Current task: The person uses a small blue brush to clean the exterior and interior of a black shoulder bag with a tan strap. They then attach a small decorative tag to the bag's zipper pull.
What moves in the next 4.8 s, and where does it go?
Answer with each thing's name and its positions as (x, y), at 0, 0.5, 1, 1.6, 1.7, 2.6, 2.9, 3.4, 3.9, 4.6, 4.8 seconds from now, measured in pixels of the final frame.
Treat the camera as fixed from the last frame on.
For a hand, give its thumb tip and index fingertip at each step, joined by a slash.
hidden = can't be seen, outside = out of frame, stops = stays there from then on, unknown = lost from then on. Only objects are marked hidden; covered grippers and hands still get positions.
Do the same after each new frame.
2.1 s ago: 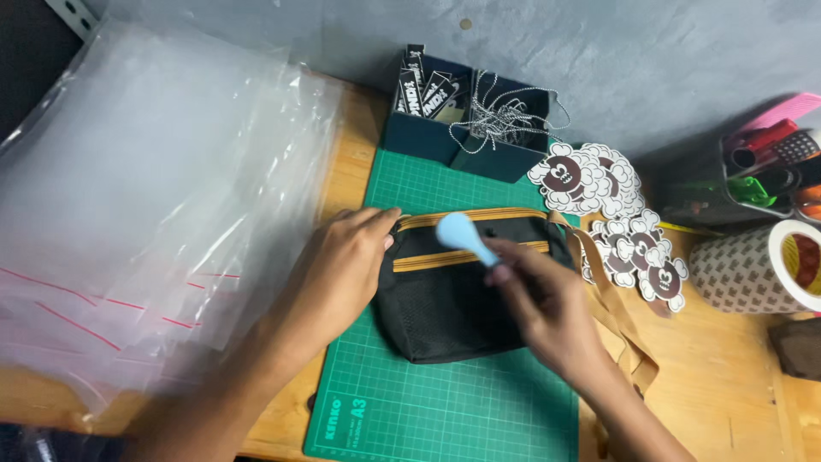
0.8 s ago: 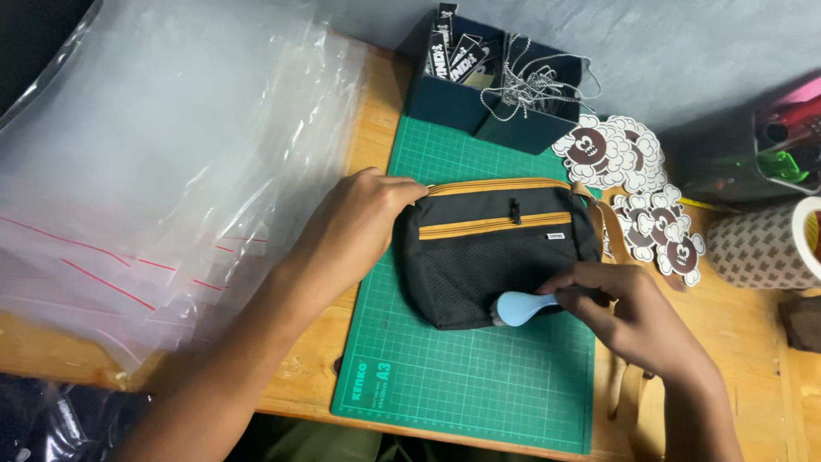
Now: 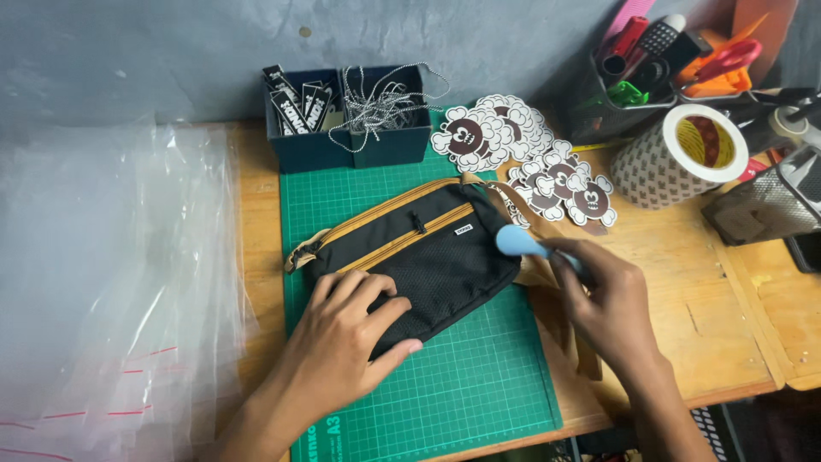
small light blue brush: (535, 249) (524, 212) (452, 311) (423, 319) (439, 302) (433, 306) (423, 332) (467, 276) (459, 305) (393, 364) (421, 388)
black shoulder bag with tan strap: (410, 262) (419, 265) (426, 244) (424, 238) (423, 239) (424, 240) (422, 239) (422, 242) (432, 244) (423, 240) (387, 241)
left hand: (420, 344)/(406, 312) (396, 377)/(406, 315) (383, 288)/(377, 313) (386, 296)/(407, 295) (384, 289)/(399, 305) (380, 280)/(388, 308) (388, 290)/(392, 308) (387, 287)/(393, 308) (366, 284)/(370, 309) (360, 275)/(362, 290) (336, 269)/(338, 284)
right hand: (556, 260)/(544, 249) (542, 221)/(535, 212) (473, 335)/(456, 301) (445, 335)/(422, 314) (463, 319)/(444, 300) (457, 324)/(437, 304) (445, 335)/(420, 326) (484, 297)/(472, 273) (476, 323)/(464, 307) (420, 366)/(394, 356) (445, 379)/(425, 377)

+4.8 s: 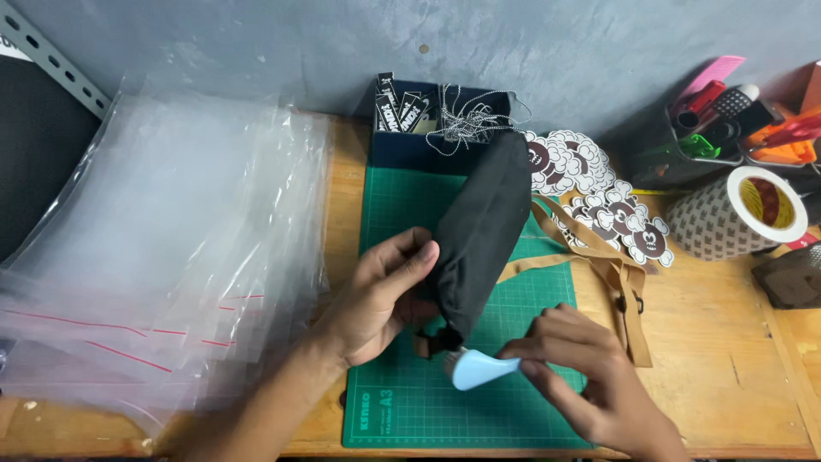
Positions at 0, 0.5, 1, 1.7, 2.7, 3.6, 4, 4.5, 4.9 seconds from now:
small light blue brush: (498, 368) (511, 296) (504, 312) (497, 259) (483, 294) (484, 306) (533, 292) (508, 339) (538, 322)
black shoulder bag with tan strap: (485, 234) (476, 244) (460, 253) (479, 249) (494, 244) (488, 250) (490, 253) (486, 257) (483, 268)
left hand: (436, 250)/(432, 264) (443, 264)/(418, 278) (432, 252)/(411, 272) (445, 269)/(454, 250) (461, 287)/(468, 270) (450, 285)/(450, 287) (434, 293)/(443, 291) (416, 319)/(418, 305) (407, 337)/(407, 325)
right hand: (525, 361)/(499, 361) (516, 305)/(526, 300) (509, 319)/(517, 316) (505, 257)/(505, 274) (468, 294)/(466, 294) (487, 314)/(495, 308) (535, 300)/(543, 302) (510, 352)/(511, 346) (552, 322)/(547, 330)

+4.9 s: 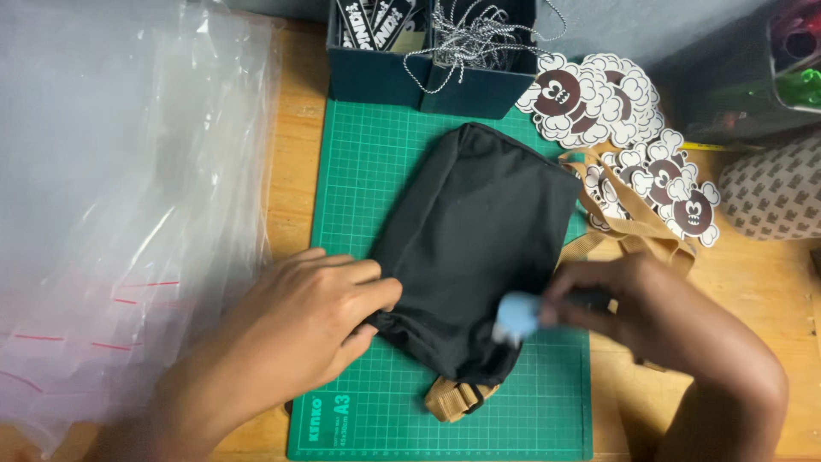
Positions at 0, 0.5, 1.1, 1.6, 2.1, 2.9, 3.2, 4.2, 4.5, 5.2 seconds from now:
small light blue brush: (539, 313) (592, 252) (448, 290) (416, 291) (438, 314) (447, 348) (440, 264) (439, 330) (410, 352) (505, 216)
black shoulder bag with tan strap: (475, 249) (467, 255) (467, 252) (466, 262) (471, 242) (475, 261) (468, 279) (444, 281) (459, 288) (453, 288)
left hand: (370, 332)/(369, 321) (371, 365)/(378, 321) (372, 321)/(362, 334) (336, 335)/(344, 323) (376, 309)/(355, 291) (360, 288)/(358, 301) (355, 300)/(358, 317) (333, 299)/(333, 335) (355, 311)/(357, 347) (360, 324)/(355, 345)
right hand: (555, 316)/(549, 324) (606, 265)/(604, 248) (462, 305)/(453, 299) (429, 293)/(417, 291) (451, 320)/(444, 316) (457, 344)/(447, 344) (457, 273)/(448, 267) (451, 326)/(455, 340) (430, 355)/(420, 350) (517, 232)/(509, 220)

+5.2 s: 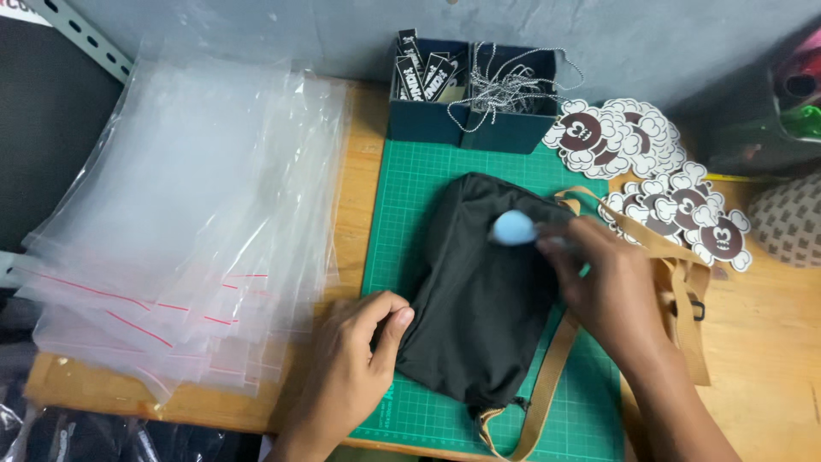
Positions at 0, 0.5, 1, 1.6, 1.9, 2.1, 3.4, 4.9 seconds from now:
small light blue brush: (532, 232) (510, 261) (443, 278) (489, 175) (454, 197) (438, 239) (532, 230) (561, 234)
black shoulder bag with tan strap: (485, 287) (485, 309) (473, 313) (475, 311) (475, 317) (477, 316) (470, 317) (468, 317)
left hand: (407, 311)/(403, 333) (446, 340)/(441, 274) (456, 358)/(469, 330) (461, 348)/(466, 352) (467, 362)/(462, 352) (474, 396)/(461, 355) (519, 387)/(529, 289) (522, 388)/(521, 296)
right hand: (543, 246)/(536, 235) (519, 270)/(513, 263) (449, 280)/(444, 280) (504, 186)/(500, 196) (463, 210)/(467, 220) (446, 244)/(443, 241) (534, 230)/(540, 227) (562, 230)/(574, 238)

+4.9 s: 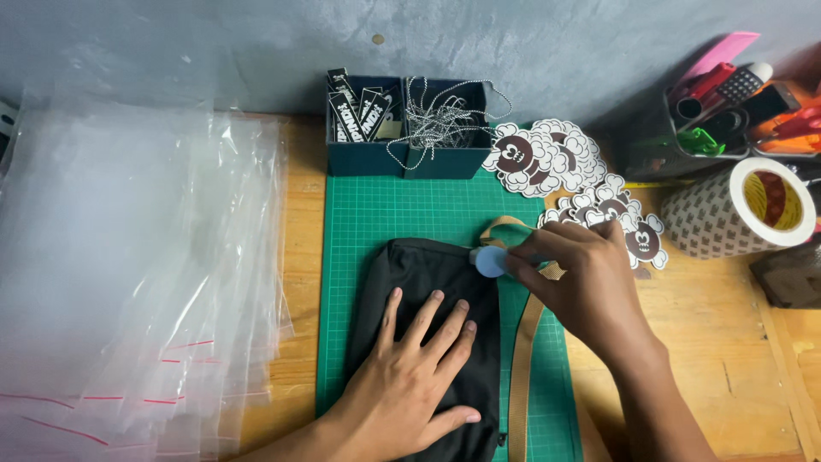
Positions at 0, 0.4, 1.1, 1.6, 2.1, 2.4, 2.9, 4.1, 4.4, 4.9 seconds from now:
small light blue brush: (504, 263) (495, 262) (503, 301) (519, 291) (492, 337) (490, 313) (491, 304) (445, 311) (444, 327) (452, 271)
black shoulder bag with tan strap: (426, 354) (425, 354) (426, 356) (426, 355) (427, 355) (423, 355) (424, 360) (422, 387) (403, 386) (409, 384)
left hand: (484, 418)/(474, 328) (486, 417)/(475, 328) (483, 419)/(459, 320) (481, 416)/(459, 316) (483, 416)/(463, 316) (386, 285)/(349, 274) (374, 268)/(364, 295) (408, 294)/(405, 314) (394, 284)/(387, 312) (395, 279)/(401, 304)
right hand: (504, 260)/(516, 266) (498, 260)/(500, 257) (508, 295)/(507, 306) (521, 289)/(522, 294) (492, 346)/(492, 334) (491, 315)/(492, 311) (492, 308)/(494, 303) (441, 301)/(440, 308) (425, 303)/(432, 301) (452, 275)/(452, 274)

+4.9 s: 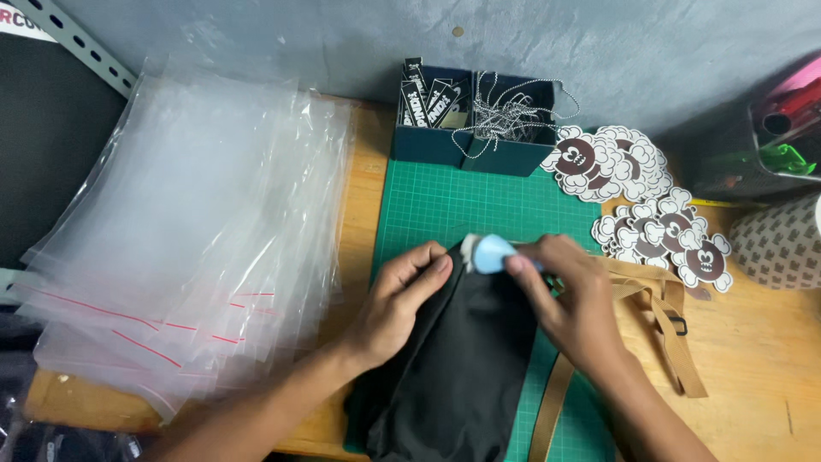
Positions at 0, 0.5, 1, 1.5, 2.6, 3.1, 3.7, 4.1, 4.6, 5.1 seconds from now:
small light blue brush: (508, 258) (437, 339) (429, 345) (503, 369) (522, 334) (503, 294) (570, 225) (556, 221) (620, 194) (667, 191)
black shoulder bag with tan strap: (454, 359) (448, 338) (451, 330) (451, 278) (463, 279) (464, 282) (465, 285) (465, 289) (475, 296) (490, 259)
left hand: (451, 258)/(454, 283) (427, 237)/(423, 263) (414, 230)/(405, 263) (379, 201)/(378, 235) (430, 233)/(413, 184) (429, 250)/(429, 194) (431, 259)/(432, 202) (433, 264)/(436, 207) (495, 401)/(499, 361) (415, 271)/(435, 256)
right hand: (508, 261)/(507, 261) (432, 351)/(446, 334) (429, 359)/(441, 339) (495, 371)/(513, 369) (522, 345)/(528, 327) (519, 317)/(517, 311) (579, 238)/(582, 233) (562, 235)/(563, 217) (638, 212)/(631, 196) (658, 208)/(643, 201)

